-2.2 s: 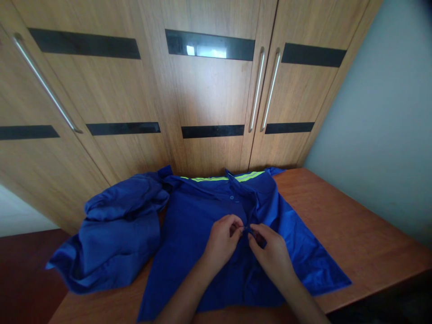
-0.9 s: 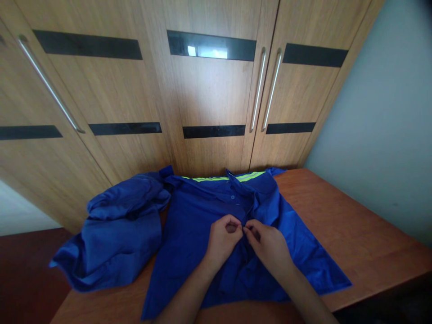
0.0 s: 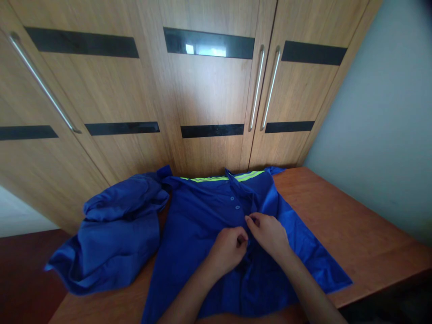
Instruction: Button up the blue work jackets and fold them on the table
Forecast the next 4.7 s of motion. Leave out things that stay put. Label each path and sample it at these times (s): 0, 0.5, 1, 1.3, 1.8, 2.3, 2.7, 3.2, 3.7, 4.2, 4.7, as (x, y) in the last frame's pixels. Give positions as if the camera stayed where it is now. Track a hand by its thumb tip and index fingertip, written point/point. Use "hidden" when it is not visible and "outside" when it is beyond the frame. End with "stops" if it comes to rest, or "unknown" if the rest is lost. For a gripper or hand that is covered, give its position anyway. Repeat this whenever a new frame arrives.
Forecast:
left hand: (243, 244)/(250, 246) (248, 244)/(251, 249) (247, 229)/(247, 236) (248, 221)/(251, 220) (247, 226)/(250, 225) (234, 208)/(234, 205) (235, 216)/(238, 213) (237, 210)/(242, 210) stops
right hand: (249, 217)/(249, 223) (253, 221)/(255, 220) (257, 208)/(257, 205) (255, 210)/(255, 208) (261, 214)/(256, 212) (260, 221)/(258, 220) (253, 210)/(251, 214) (247, 207)/(243, 207) (244, 209)/(242, 206) (242, 217)/(240, 208) (243, 215)/(238, 209)

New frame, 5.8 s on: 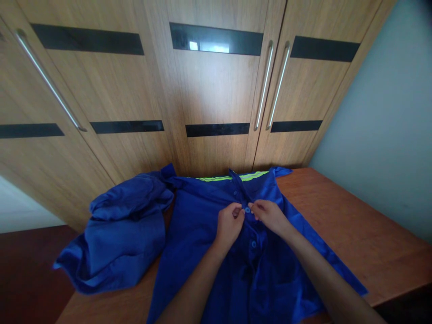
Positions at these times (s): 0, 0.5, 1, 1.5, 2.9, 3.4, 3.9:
left hand: (243, 211)/(246, 212) (239, 219)/(243, 222) (233, 199)/(235, 198) (235, 197)/(236, 197) (240, 192)/(239, 194) stops
right hand: (250, 203)/(253, 212) (254, 195)/(247, 191) (240, 202)/(241, 200) (245, 191)/(244, 191) (241, 200)/(238, 193) (241, 195)/(239, 194) (242, 192)/(241, 196)

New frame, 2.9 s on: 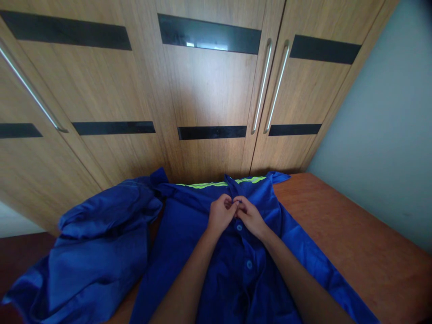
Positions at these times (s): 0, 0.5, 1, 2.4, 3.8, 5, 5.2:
blue work jacket with reflective stripe: (238, 233) (238, 232) (239, 232) (237, 245) (238, 239) stops
left hand: (236, 202)/(235, 204) (233, 201)/(234, 204) (233, 202)/(232, 201) (230, 217)/(231, 217) (227, 192)/(229, 191) stops
right hand: (237, 211)/(233, 203) (237, 204)/(235, 203) (238, 202)/(237, 206) (244, 241)/(243, 226) (239, 186)/(237, 186) (233, 198)/(229, 194) (231, 202)/(228, 192)

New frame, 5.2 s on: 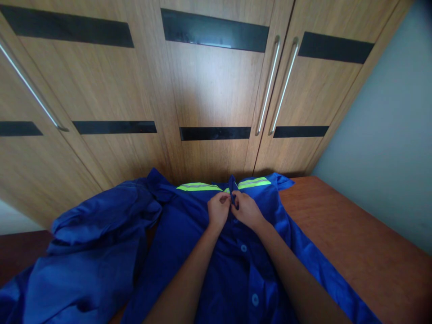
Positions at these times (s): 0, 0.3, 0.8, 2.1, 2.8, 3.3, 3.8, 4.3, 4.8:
blue work jacket with reflective stripe: (240, 248) (240, 248) (240, 247) (240, 248) (244, 260) stops
left hand: (230, 198)/(232, 197) (231, 196)/(230, 195) (232, 199)/(231, 198) (234, 198)/(231, 198) (225, 184)/(229, 182) (235, 223)/(239, 222) (232, 213)/(232, 217) (241, 205)/(242, 204) (239, 196)/(240, 195)
right hand: (234, 207)/(231, 195) (232, 208)/(228, 195) (235, 198)/(234, 199) (234, 196)/(236, 199) (249, 196)/(250, 198) (241, 210)/(242, 211) (250, 203)/(247, 204) (255, 193)/(254, 197) (248, 198)/(246, 196)

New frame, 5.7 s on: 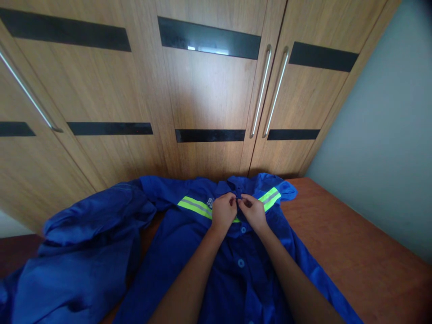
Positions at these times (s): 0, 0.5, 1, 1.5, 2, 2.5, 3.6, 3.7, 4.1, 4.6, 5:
left hand: (234, 201)/(238, 201) (233, 200)/(238, 198) (231, 200)/(236, 199) (234, 196)/(235, 198) (233, 199)/(235, 199) (236, 199)/(238, 199) (236, 203)/(236, 205) (230, 195)/(230, 198) (230, 185)/(225, 184) (224, 178)/(222, 179) (215, 169)/(216, 168)
right hand: (239, 200)/(237, 198) (239, 200)/(237, 195) (237, 205)/(233, 196) (234, 208)/(231, 197) (238, 204)/(235, 196) (243, 198)/(241, 198) (246, 191)/(245, 191) (241, 187)/(241, 187) (231, 186)/(231, 182) (263, 175)/(259, 172) (253, 180)/(257, 180)

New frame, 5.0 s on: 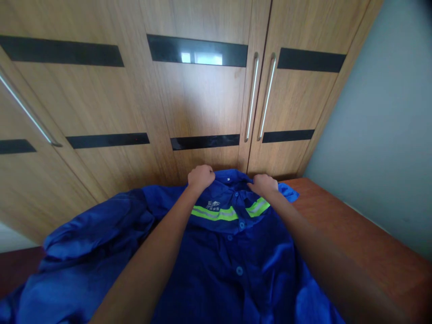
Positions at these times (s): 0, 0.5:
blue work jacket with reflective stripe: (236, 265) (231, 233)
left hand: (211, 175)/(212, 174) (201, 138)/(205, 137)
right hand: (250, 184)/(253, 183) (252, 143)/(247, 140)

